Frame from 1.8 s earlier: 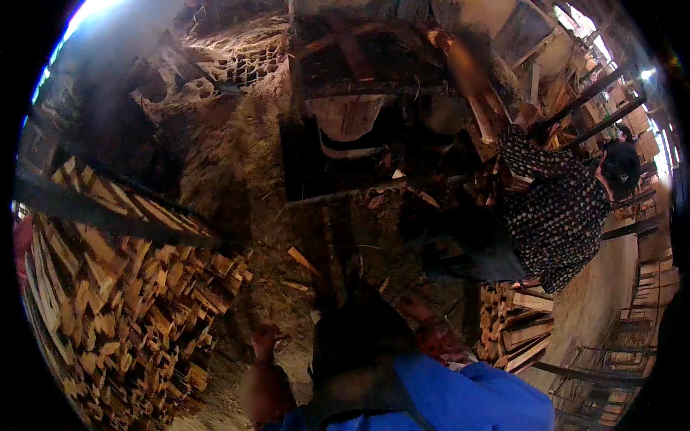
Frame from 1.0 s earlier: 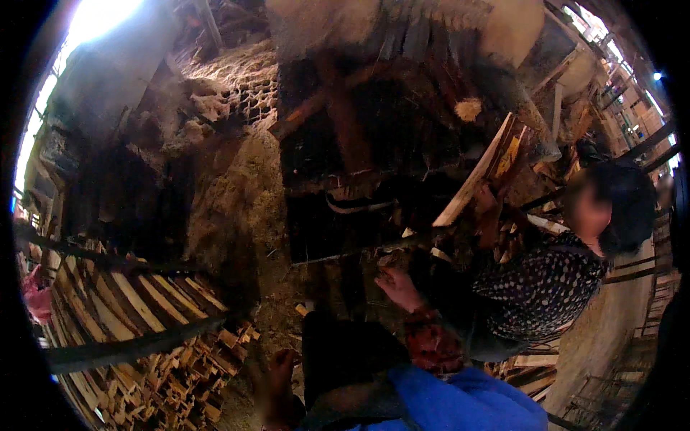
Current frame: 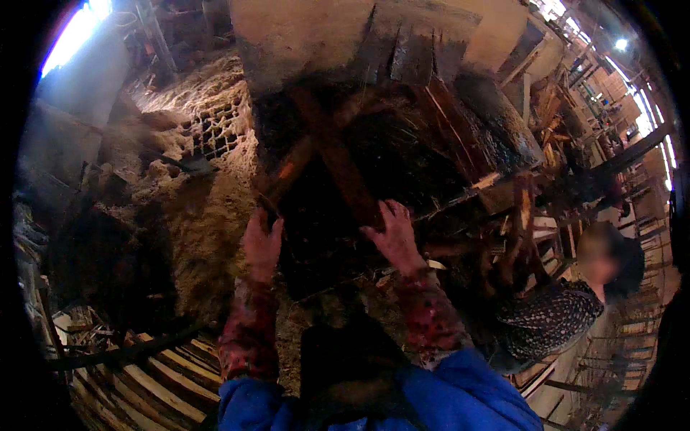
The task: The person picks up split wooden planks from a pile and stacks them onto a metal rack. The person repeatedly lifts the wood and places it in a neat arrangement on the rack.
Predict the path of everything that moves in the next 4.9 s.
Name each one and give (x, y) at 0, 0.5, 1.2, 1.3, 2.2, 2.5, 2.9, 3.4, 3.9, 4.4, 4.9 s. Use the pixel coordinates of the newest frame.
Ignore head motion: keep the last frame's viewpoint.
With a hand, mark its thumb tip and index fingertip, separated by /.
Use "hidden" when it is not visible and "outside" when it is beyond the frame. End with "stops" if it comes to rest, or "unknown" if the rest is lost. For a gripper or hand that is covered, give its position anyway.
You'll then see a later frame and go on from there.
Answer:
dark flat bark slab: (335, 157) (327, 164) (335, 194) (334, 194) (330, 196) (337, 186) (317, 155) (317, 155) (317, 155) hidden hidden
reddish bark slab with orange streak: hidden hidden hidden hidden (344, 158) (338, 145) (332, 170) (321, 158) (335, 163) stops
dark brown bark slab: hidden hidden hidden hidden hidden hidden hidden hidden (446, 112) (446, 132) (454, 144)
left hand: (278, 227)/(262, 214) (274, 198)/(256, 185) (337, 280)/(323, 266) (332, 282)/(322, 269) (330, 220)/(320, 216) (336, 216)/(324, 208) (319, 215)/(308, 210) (321, 198)/(314, 196) (333, 201)/(313, 196) (333, 204)/(315, 195) (324, 205)/(305, 199)
right hand: (369, 227)/(382, 198) (356, 235)/(370, 201) (349, 275)/(359, 253) (345, 271)/(358, 247) (363, 262)/(371, 241) (382, 200)/(392, 173) (351, 248)/(367, 219) (343, 237)/(359, 207) (400, 180)/(412, 162) (473, 162)/(473, 165) (472, 184)/(484, 178)

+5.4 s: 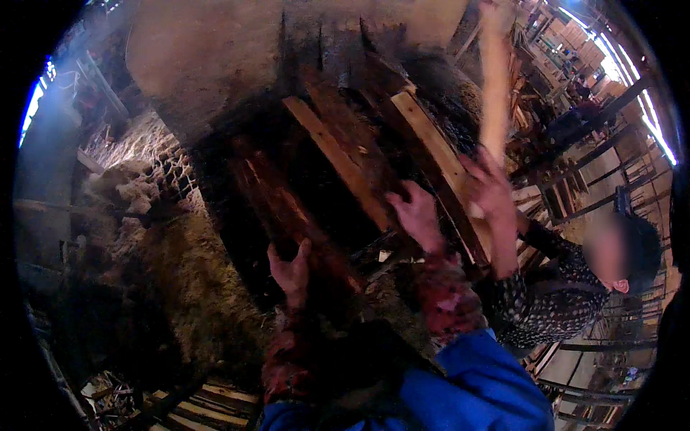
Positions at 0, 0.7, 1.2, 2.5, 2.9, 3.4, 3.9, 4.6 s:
narrow pale-faced plank: (340, 162) (340, 172) (314, 211) hidden hidden hidden hidden hidden
dark brown bark slab: (356, 142) (372, 148) (365, 139) (319, 208) (319, 208) hidden hidden hidden
wide pale plank with a knot: hidden (400, 108) (400, 108) (417, 128) (382, 124) (299, 199) (305, 208) (293, 203)
rough dark bark slab: hidden hidden hidden hidden hidden (363, 179) (336, 165) (332, 201)
narrow brown bark slab: hidden hidden hidden hidden hidden hidden (388, 99) (402, 111)
left hand: (299, 246)/(281, 240) (316, 243)/(293, 241) (303, 245)/(284, 241) (303, 249)/(277, 246) (311, 245)/(285, 240) (307, 240)/(287, 237) (309, 240)/(282, 236) (299, 243)/(275, 239)
right hand: (389, 194)/(400, 181) (361, 230)/(366, 197) (378, 194)/(383, 168) (462, 142)/(463, 126) (423, 158)/(425, 152) (331, 213)/(330, 198) (381, 214)/(386, 182) (404, 142)/(409, 129)

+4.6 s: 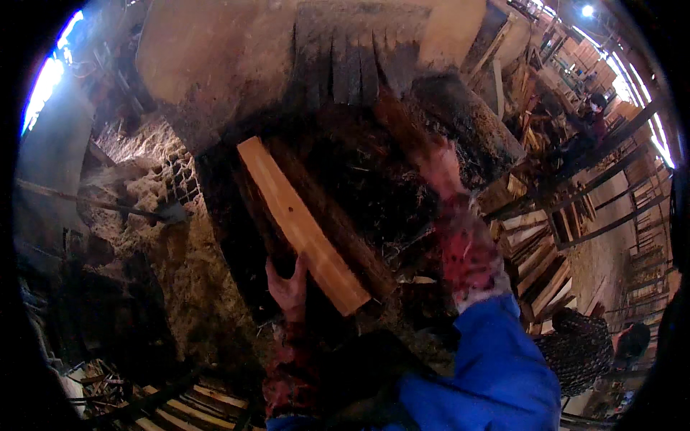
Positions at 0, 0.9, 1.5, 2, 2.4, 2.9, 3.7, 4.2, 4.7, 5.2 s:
rough dark bark slab: (332, 219) (332, 219) (322, 210) (316, 213) (316, 213) (316, 213) hidden hidden hidden hidden
narrow brown bark slab: (410, 131) (382, 209) (369, 178) (366, 176) (366, 181) (360, 191) (308, 202) (302, 200) (305, 193) (304, 204)
left hand: (298, 259)/(275, 252) (305, 257)/(284, 251) (311, 257)/(287, 253) (311, 259)/(284, 253) (307, 258)/(283, 251) (300, 259)/(278, 254) (316, 253)/(288, 251) (322, 252)/(291, 248) (323, 244)/(296, 242) (312, 242)/(290, 237)
right hand: (410, 163)/(416, 150) (412, 288)/(420, 277) (361, 280)/(370, 252) (390, 240)/(402, 212) (395, 242)/(405, 218) (393, 246)/(404, 225) (361, 263)/(361, 255) (351, 263)/(357, 252) (351, 255)/(355, 234) (362, 239)/(367, 218)

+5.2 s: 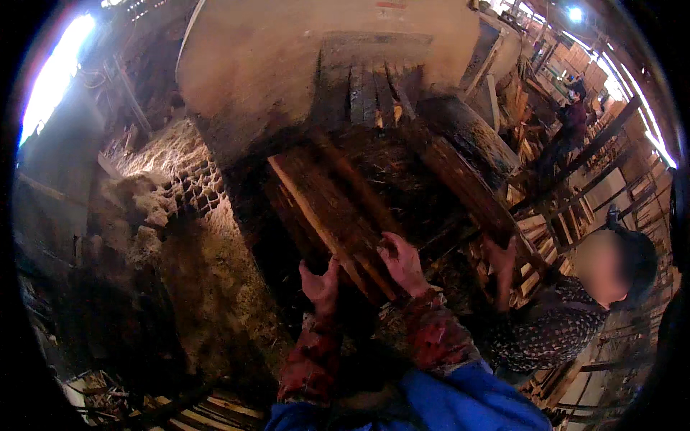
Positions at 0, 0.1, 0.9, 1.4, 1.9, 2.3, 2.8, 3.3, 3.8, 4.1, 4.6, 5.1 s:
slim reddish bark slab: (356, 185) (354, 187) (373, 200) (373, 209) (324, 221) (320, 221) (327, 222) stops
tan-faced bark plank: hidden hidden hidden hidden (367, 159) (367, 159) (357, 183) (350, 187) (339, 209) (344, 217) (344, 217) hidden
thin pale-faced bark slab: hidden hidden hidden hidden hidden hidden hidden (435, 173) (435, 173) (439, 186) (426, 192) (364, 207)
left hand: (335, 257)/(312, 253) (328, 260)/(309, 256) (326, 269)/(309, 265) (325, 264)/(312, 262) (337, 262)/(309, 262) (333, 262)/(308, 264) (329, 263)/(308, 261) (325, 264)/(301, 264) (319, 269)/(300, 266) (319, 269)/(300, 265) (320, 275)/(301, 270) (325, 268)/(302, 265)
right hand: (381, 253)/(385, 234) (384, 245)/(388, 226) (416, 271)/(422, 241) (415, 272)/(419, 252) (374, 295)/(381, 266) (370, 297)/(374, 268) (388, 241)/(392, 220) (384, 233)/(388, 211) (377, 270)/(375, 253) (443, 223)/(452, 202) (445, 258)/(445, 241) (405, 260)/(406, 243)

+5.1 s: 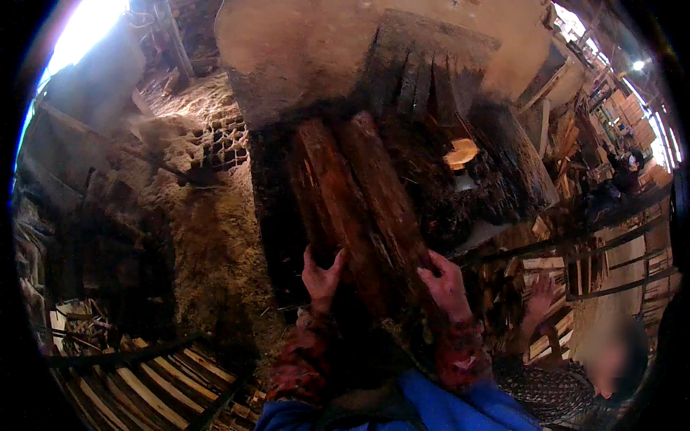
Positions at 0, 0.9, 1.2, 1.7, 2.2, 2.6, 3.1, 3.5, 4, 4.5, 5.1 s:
thin pale-faced bark slab: (394, 205) (354, 210) (350, 214) (350, 214) (350, 214) (350, 214) (350, 214) (350, 214) (350, 214) (350, 214) hidden
orange-faced bark plank: hidden hidden (459, 159) (459, 159) (405, 187) (419, 180) (382, 197) (383, 219) hidden hidden hidden
long pale-faced bark slab: hidden hidden hidden hidden hidden (468, 193) (468, 193) (477, 214) (464, 243) (374, 187) (345, 206)
right hand: (420, 270)/(425, 252) (380, 266)/(389, 244) (379, 265)/(387, 244) (379, 265)/(387, 246) (425, 245)/(439, 226) (441, 239)/(443, 227) (399, 239)/(406, 221) (476, 251)/(489, 232) (465, 306)/(472, 291) (395, 216)/(399, 199) (363, 263)/(374, 235)

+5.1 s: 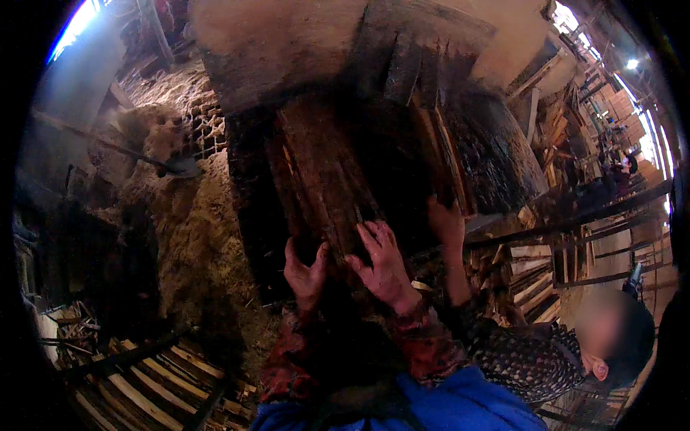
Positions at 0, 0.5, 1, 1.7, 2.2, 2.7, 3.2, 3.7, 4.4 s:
long pale-faced bark slab: (332, 194) (335, 197) (330, 200) (330, 200) (330, 200) (330, 200) (330, 200) (330, 200) (305, 270)
rough split yellowish plank: hidden (432, 172) (419, 174) (411, 182) (400, 164) (342, 163) (351, 168) (351, 168) (329, 226)
long tapered pale plank: hidden hidden (471, 204) (471, 204) (471, 204) (471, 204) (390, 176) (387, 179) (355, 229)
left hand: (321, 247)/(298, 236) (319, 247)/(298, 236) (319, 246)/(294, 235) (317, 244)/(291, 234) (315, 248)/(292, 237) (315, 249)/(292, 239) (316, 249)/(290, 238) (319, 248)/(295, 237) (296, 317)/(296, 313)
right hand: (352, 255)/(363, 225) (364, 261)/(372, 236) (412, 228)/(425, 209) (419, 244)/(439, 219) (430, 235)/(444, 205) (374, 196)/(377, 180) (405, 202)/(406, 196) (375, 206)/(382, 197) (364, 287)/(380, 256)

